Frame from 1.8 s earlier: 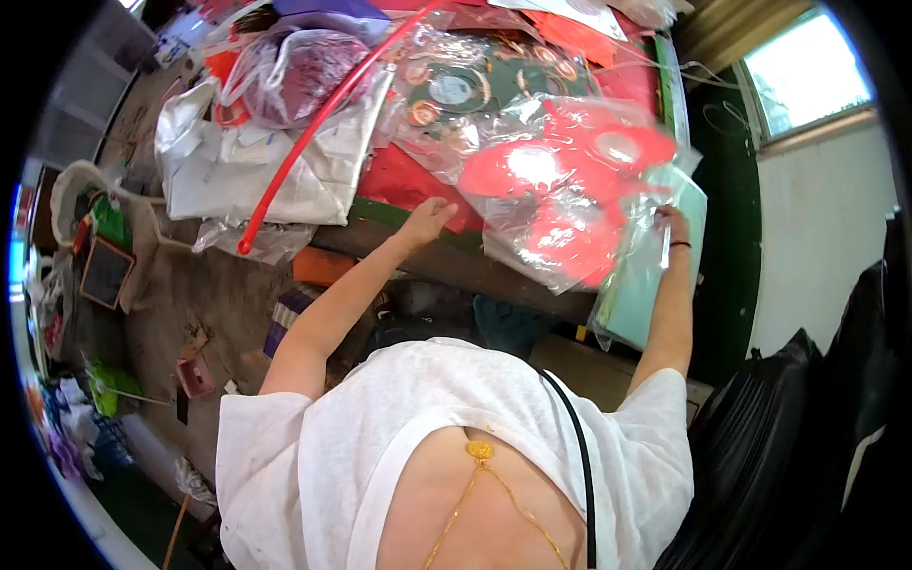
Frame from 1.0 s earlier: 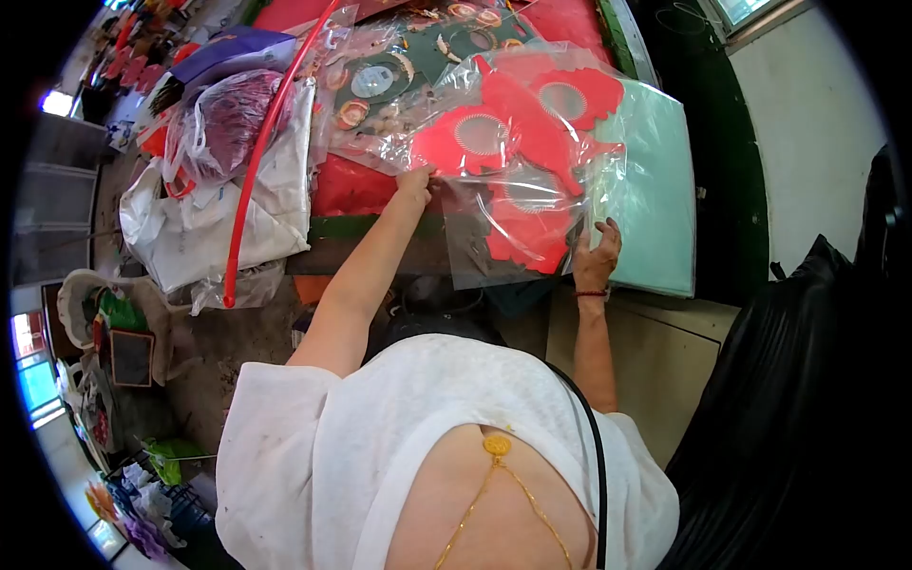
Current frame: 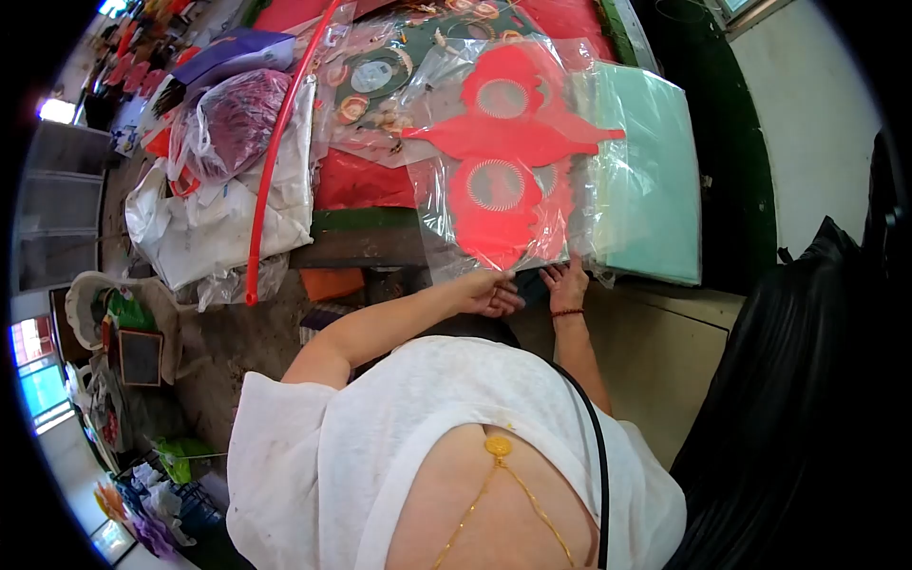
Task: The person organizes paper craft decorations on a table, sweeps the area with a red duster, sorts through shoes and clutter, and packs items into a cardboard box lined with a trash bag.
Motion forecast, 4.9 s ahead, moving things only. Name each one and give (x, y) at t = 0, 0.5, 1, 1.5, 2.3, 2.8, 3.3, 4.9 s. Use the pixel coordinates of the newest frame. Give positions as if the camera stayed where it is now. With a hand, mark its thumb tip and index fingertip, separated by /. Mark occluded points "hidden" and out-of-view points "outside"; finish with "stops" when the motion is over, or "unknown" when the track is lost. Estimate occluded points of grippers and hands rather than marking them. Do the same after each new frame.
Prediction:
red paper cutouts in clear bags: (507, 150) (495, 147) (431, 162) (463, 150) (564, 154) (542, 170) (510, 187) (530, 267)
stack of wrapped mint green paper: (648, 174) (648, 174) (651, 176) (654, 157) (747, 58) (616, 159) (600, 169) (589, 146)
green Santa decorations in clear bags: (392, 64) (392, 64) (392, 64) (392, 64) (392, 64) (392, 64) (392, 64) (404, 104)
left hand: (508, 268)/(513, 283) (414, 161)/(436, 169) (371, 169)/(368, 148) (438, 77)/(440, 60) (515, 180)/(510, 179) (514, 138)/(507, 126) (504, 155)/(515, 153) (411, 134)/(410, 127)
right hand: (582, 250)/(562, 251) (538, 232)/(541, 227) (660, 265)/(645, 259) (683, 220)/(678, 216) (795, 115)/(794, 102) (677, 235)/(663, 223) (603, 256)/(593, 242) (430, 82)/(425, 80)

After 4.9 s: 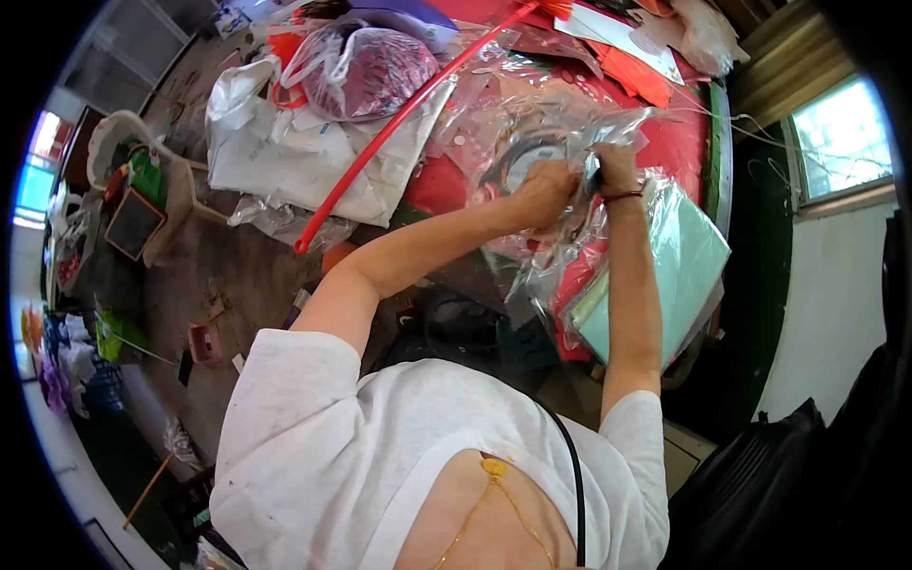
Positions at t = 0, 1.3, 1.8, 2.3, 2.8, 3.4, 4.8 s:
stack of wrapped mint green paper: (673, 264) (673, 264) (673, 264) (673, 264) (673, 264) (673, 264) (659, 295)
green Santa decorations in clear bags: (549, 160) (552, 204) (544, 209) (532, 223) (521, 218) (529, 231) (632, 239)
left hand: (568, 200)/(568, 193) (513, 215)/(488, 203) (498, 209)/(487, 204) (489, 259)/(492, 261) (463, 242)/(472, 244) (479, 270)/(479, 267) (542, 215)/(548, 205)
right hand: (591, 161)/(588, 157) (622, 237)/(610, 237) (610, 255)/(606, 259) (578, 261)/(576, 268) (612, 254)/(600, 257) (574, 268)/(570, 276) (678, 320)/(670, 327)

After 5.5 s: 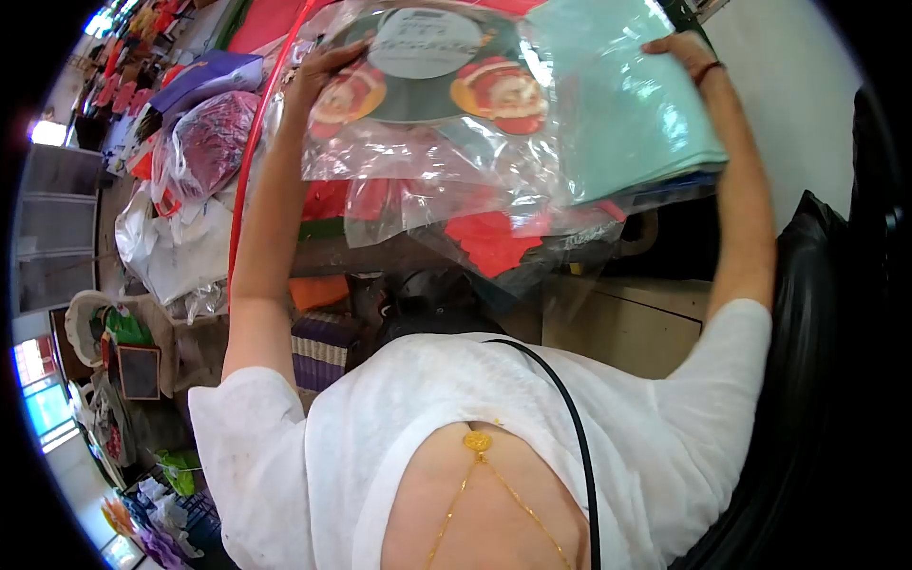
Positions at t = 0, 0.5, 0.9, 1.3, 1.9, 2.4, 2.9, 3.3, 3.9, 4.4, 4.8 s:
stack of wrapped mint green paper: (627, 100) (730, 41) (604, 112) (584, 162) (558, 113) (547, 97) (539, 95) (539, 95) (539, 95) (547, 103) (552, 91)
green Santa decorations in clear bags: (428, 64) (517, 145) (479, 158) (448, 138) (454, 86) (417, 138) stops
reindeer decoration in clear bag: (348, 71) (348, 71) (348, 71) (348, 71) (348, 71) (345, 80) (250, 68) (331, 96) (423, 127) (334, 119) (346, 124)
left hand: (352, 51)/(370, 48) (471, 173)/(478, 161) (483, 179)/(489, 171) (459, 152)/(445, 158) (500, 147)/(501, 143) (377, 147)/(368, 143) (228, 124)/(236, 125) (389, 175)/(389, 156) (341, 164)/(359, 158) (272, 155)/(278, 146) (286, 172)/(291, 163)

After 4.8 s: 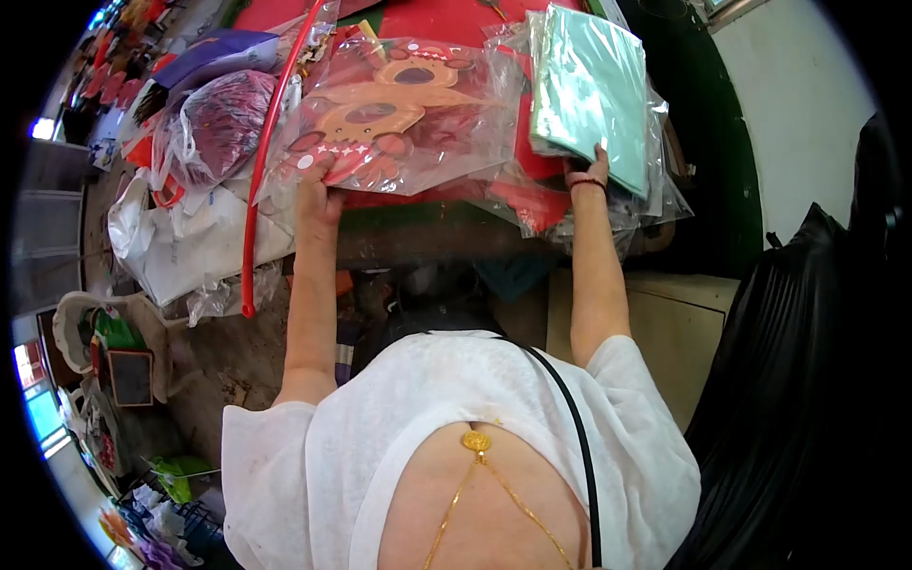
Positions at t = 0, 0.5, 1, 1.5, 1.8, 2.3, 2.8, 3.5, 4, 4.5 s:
stack of wrapped mint green paper: (593, 94) (665, 16) (647, 55) (599, 123) (620, 117) stops
reindeer decoration in clear bag: (388, 108) (519, 5) (566, 130) (491, 136) stops
left hand: (328, 155)/(333, 145) outside (559, 185)/(556, 185) (523, 193)/(515, 184) (377, 168)/(337, 141) (316, 196)/(295, 177) (264, 206)/(236, 193) (327, 240)/(316, 222) (367, 141)/(354, 129) (378, 99)/(363, 88)
right hand: (599, 142)/(587, 143) (717, 30)/(704, 16) (675, 124)/(663, 111) (608, 189)/(594, 187) (591, 218)/(578, 216) (444, 200)/(442, 199) (397, 217)/(400, 202) (403, 201)/(409, 189) (492, 59)/(486, 64) outside

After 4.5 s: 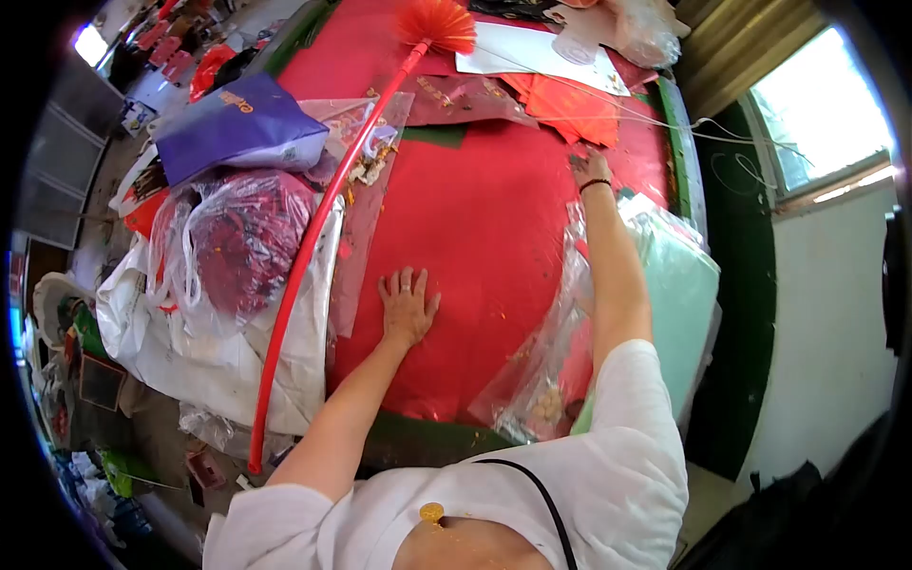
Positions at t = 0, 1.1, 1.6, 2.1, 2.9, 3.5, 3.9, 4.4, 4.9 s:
stack of red cards with gold lettering: (567, 107) (567, 96) (569, 94) (551, 129) (456, 332) (453, 324) (439, 322) (471, 300) (460, 319)
left hand: (437, 295)/(422, 271) (434, 291)/(426, 265) (434, 292)/(427, 267) (435, 292)/(427, 269) (368, 345)/(359, 335) (365, 361)/(366, 350) (359, 308)/(361, 298) (414, 310)/(392, 291) (417, 336)/(418, 331)
right hand: (586, 147)/(583, 151) (588, 97)/(581, 97) (587, 99)/(584, 99) (579, 150)/(581, 152) (536, 321)/(525, 314) (485, 309)/(520, 276) (500, 331)/(532, 309) (524, 307)/(535, 307) (485, 324)/(527, 299)

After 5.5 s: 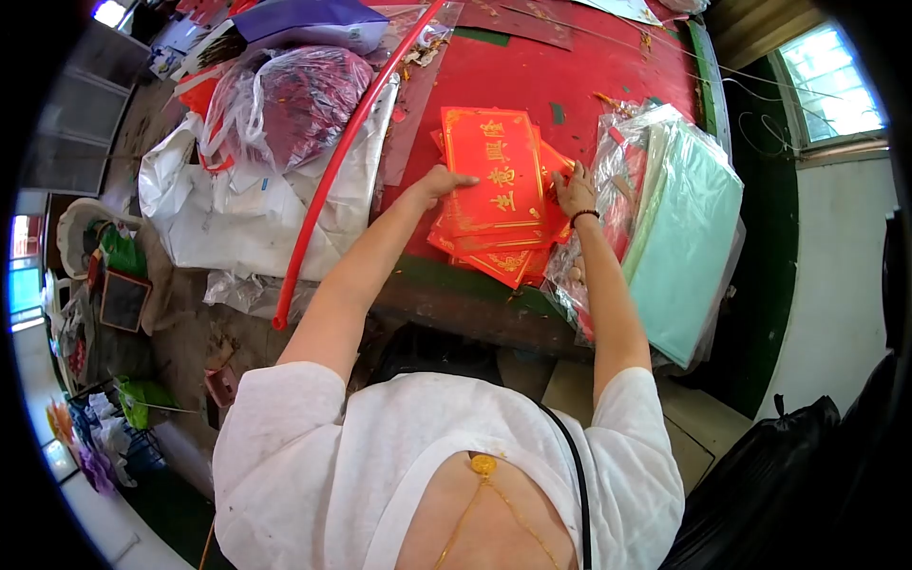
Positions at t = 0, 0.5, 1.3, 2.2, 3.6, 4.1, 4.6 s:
stack of red cards with gold lettering: (496, 185) (508, 194) (504, 181) (488, 182) (526, 141) (509, 146) (491, 129)
left hand: (475, 173)/(474, 175) (487, 186)/(483, 179) (444, 213)/(444, 180) (437, 203)/(437, 168) (484, 161)/(484, 144) (469, 145)/(466, 124) (473, 117)/(469, 105)
right hand: (550, 175)/(576, 159) (557, 201)/(584, 194) (567, 214)/(585, 195) (595, 164)/(562, 152) (619, 142)/(607, 130) (578, 185)/(580, 175) (644, 229)/(650, 220)

